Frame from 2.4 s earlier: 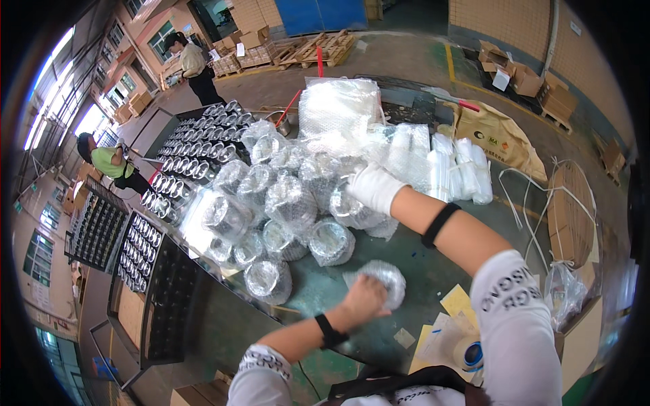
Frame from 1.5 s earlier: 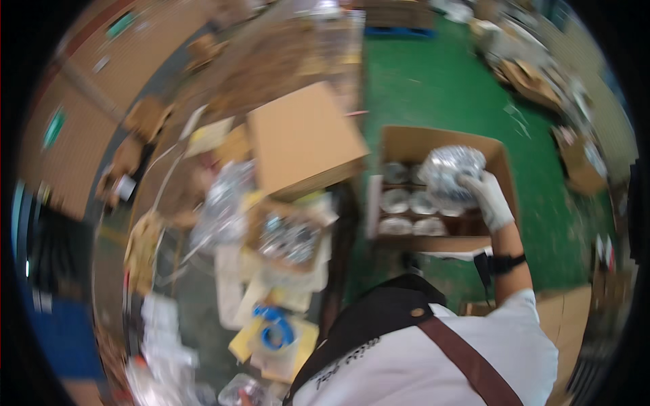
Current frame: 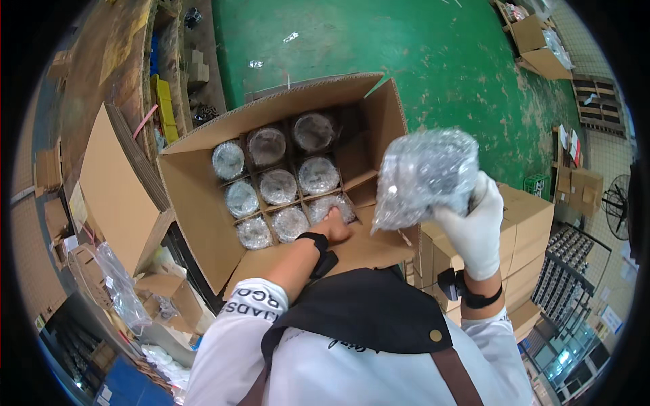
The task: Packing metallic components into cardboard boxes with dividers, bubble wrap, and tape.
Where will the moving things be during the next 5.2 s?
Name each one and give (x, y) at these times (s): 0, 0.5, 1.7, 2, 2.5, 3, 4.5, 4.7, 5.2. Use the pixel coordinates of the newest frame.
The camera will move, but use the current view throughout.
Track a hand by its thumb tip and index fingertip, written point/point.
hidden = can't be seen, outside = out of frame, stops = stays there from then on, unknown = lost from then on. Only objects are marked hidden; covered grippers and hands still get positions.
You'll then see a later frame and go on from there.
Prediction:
bubble-wrapped metal part: (427, 178) (372, 200) hidden hidden hidden (360, 203) stops
bubble-wrapped metal part: hidden hidden (247, 403) outside (253, 396) (209, 378) (238, 196) (333, 121) (344, 120)
bubble-wrapped metal part: (223, 368) (223, 368) (223, 368) (218, 366) (215, 348) (356, 132) (359, 152) (358, 154) (358, 160)
left hand: (349, 228)/(335, 210) (275, 275)/(273, 245) (257, 401)/(254, 399) (261, 389)/(262, 395) (256, 385)/(262, 394) (199, 378)/(207, 373) (256, 226)/(233, 203) (338, 137)/(314, 125) (353, 135)/(337, 121)
right hand: (435, 203)/(449, 190) (364, 219)/(361, 210) (208, 384)/(204, 378) (229, 405)/(226, 403) (202, 389)/(195, 381) (350, 159)/(355, 138) (310, 141)/(329, 130) (331, 147)/(338, 132) (358, 201)/(360, 192)

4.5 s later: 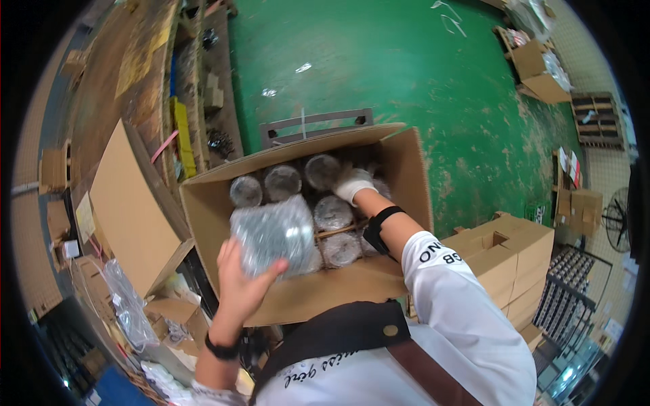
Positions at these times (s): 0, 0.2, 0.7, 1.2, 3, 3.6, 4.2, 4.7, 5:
bubble-wrapped metal part: (274, 238) (353, 170) (356, 161) (365, 162) stops
bunch of bagged rings: hidden hidden hidden hidden (162, 341) (224, 269) (253, 240) (283, 229) (299, 229)
left hand: (284, 263)/(261, 239) (363, 181)/(339, 166) (369, 173)/(355, 158) (382, 231)/(380, 212) (159, 338)/(151, 328) (216, 268)/(206, 260) (237, 242)/(246, 224) (266, 236)/(291, 207) (299, 230)/(301, 211)
right hand: (328, 176)/(346, 166) (349, 184)/(356, 169) (376, 241)/(378, 232) (437, 231)/(447, 205) (172, 334)/(173, 316) (251, 235)/(261, 225) (289, 214)/(292, 206) (307, 215)/(312, 207) (369, 176)/(369, 179)

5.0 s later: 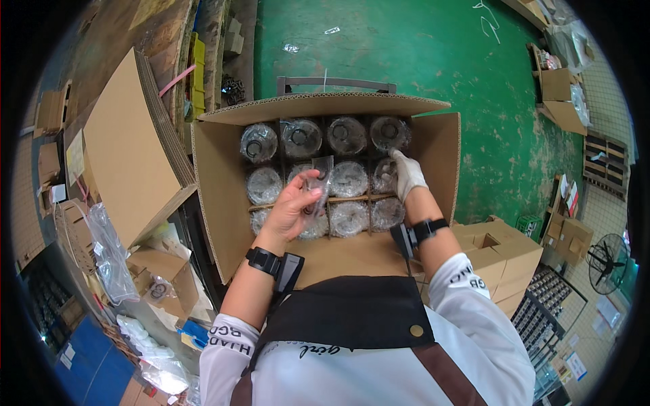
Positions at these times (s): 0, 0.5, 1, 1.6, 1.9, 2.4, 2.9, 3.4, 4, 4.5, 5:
bunch of bagged rings: (313, 191) (330, 202) (290, 204) hidden hidden hidden hidden hidden hidden hidden hidden
bunch of bagged rings: hidden hidden hidden hidden hidden (173, 273) (170, 310) (206, 281) (253, 249) (287, 236) (151, 292)
left hand: (314, 192)/(317, 172) (339, 204)/(332, 177) (297, 196)/(287, 182) (270, 220)/(253, 201) (177, 288)/(175, 284) (178, 282)/(169, 277) (166, 313)/(170, 295) (207, 285)/(211, 266) (251, 254)/(256, 235) (295, 243)/(290, 228) (145, 289)/(146, 281)
right hand: (388, 149)/(386, 153) (397, 169)/(393, 170) (321, 195)/(332, 180) (309, 219)/(315, 203) (346, 233)/(345, 219) (287, 273)/(284, 256) (180, 310)/(179, 295) (275, 226)/(285, 216) (278, 252)/(286, 237) (316, 242)/(313, 223) (390, 200)/(395, 186)

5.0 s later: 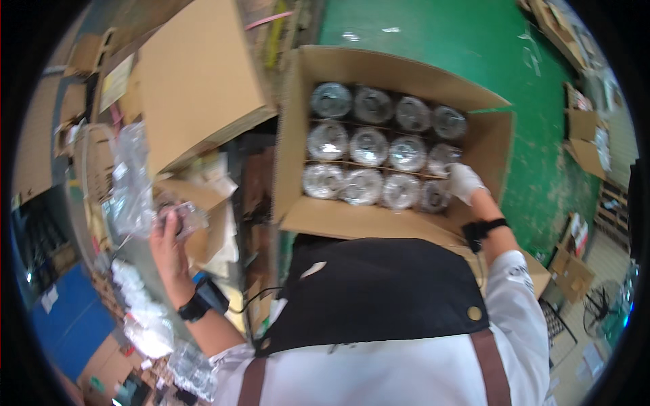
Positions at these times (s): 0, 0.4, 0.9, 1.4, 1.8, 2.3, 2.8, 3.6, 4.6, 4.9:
large cardboard box with dividers: (388, 150) (388, 150) (388, 150) (388, 150) (388, 150) (399, 156) (384, 162) (375, 139) (334, 140) (318, 117)
flat cardboard sheet: (198, 81) (198, 81) (189, 78) (356, 180) (411, 164) (400, 155) (396, 143) hidden hidden hidden
blue tape dispenser: (208, 294) (208, 294) (208, 294) (208, 294) (208, 294) (208, 294) (208, 294) (208, 294) (209, 296) (212, 274)
left hand: (172, 213)/(174, 206) (185, 183)/(150, 170) (199, 131)/(194, 101) (156, 213)/(149, 159) (265, 130)/(268, 117) (283, 127)/(286, 124) (403, 167)/(349, 149) (367, 168)/(355, 135) (285, 162)/(270, 148) (330, 162)/(328, 139)
right hand: (442, 183)/(446, 173) (447, 174)/(453, 158) (436, 184)/(441, 165) (572, 240)/(581, 216) (475, 193)/(471, 182) (423, 214)/(422, 187) (431, 190)/(438, 162) (412, 159)/(405, 138) (213, 291)/(202, 281) (227, 267)/(200, 240)

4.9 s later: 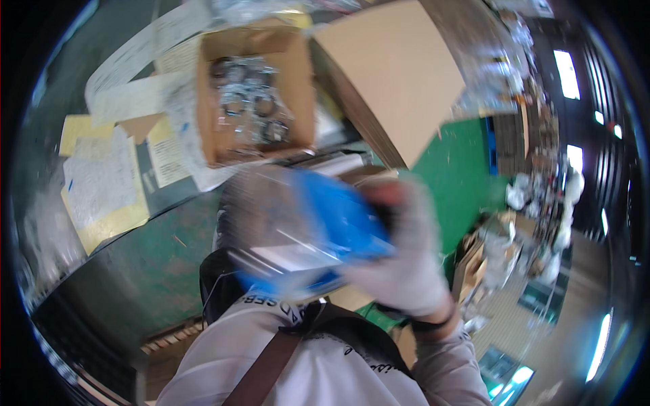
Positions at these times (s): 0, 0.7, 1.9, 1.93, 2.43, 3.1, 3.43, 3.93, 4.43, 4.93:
large cardboard box with dividers: (361, 181) (369, 242) (365, 233) (368, 235) (375, 255) (379, 261) (375, 263) (367, 246) (351, 238) (345, 239)
blue tape dispenser: (310, 231) (375, 271) (366, 225) (370, 227) (386, 321) (396, 311) (283, 269) (216, 225) hidden hidden
left hand: (323, 207)/(343, 196) (371, 237)/(363, 238) (353, 183)/(336, 175) (356, 185)/(338, 177) (367, 297)/(377, 279) (384, 317)/(381, 316) (302, 294)/(289, 269) (299, 234)/(296, 210) (392, 162)/(376, 164) (400, 137)/(386, 137)
right hand: (337, 249)/(358, 193) (374, 281)/(387, 272) (369, 240)/(370, 234) (371, 238)/(367, 236) (389, 323)/(382, 325) (390, 316)/(387, 311) (388, 314)/(396, 304) (323, 305)/(317, 305) (318, 272)/(314, 269) (313, 281)/(312, 273)

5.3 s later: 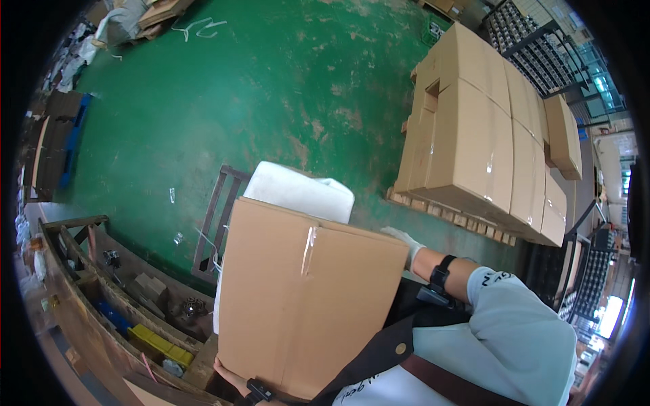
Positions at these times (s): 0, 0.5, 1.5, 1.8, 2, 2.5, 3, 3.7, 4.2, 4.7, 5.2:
large cardboard box with dividers: (303, 299) (443, 311) (558, 283) (563, 275) (569, 254) (568, 207) (551, 205) (550, 200) (572, 213) (558, 194) (568, 210)
left hand: (215, 360)/(223, 355) (316, 348)/(331, 333) (527, 311)/(524, 302) (539, 302)/(537, 294) (554, 285)/(552, 279) (553, 244)/(550, 240) (530, 219)/(530, 230) (552, 198)/(540, 206) (577, 183)/(577, 175) (575, 170)/(571, 169) (574, 173)/(574, 161)
right hand: (381, 229)/(374, 237) (494, 255)/(488, 260) (560, 265)/(557, 263) (563, 253)/(559, 250) (564, 235)/(561, 232) (567, 198)/(561, 197) (553, 252)/(548, 247) (546, 248)/(544, 242) (545, 248)/(544, 241) (541, 253)/(531, 253) (539, 246)/(544, 239)

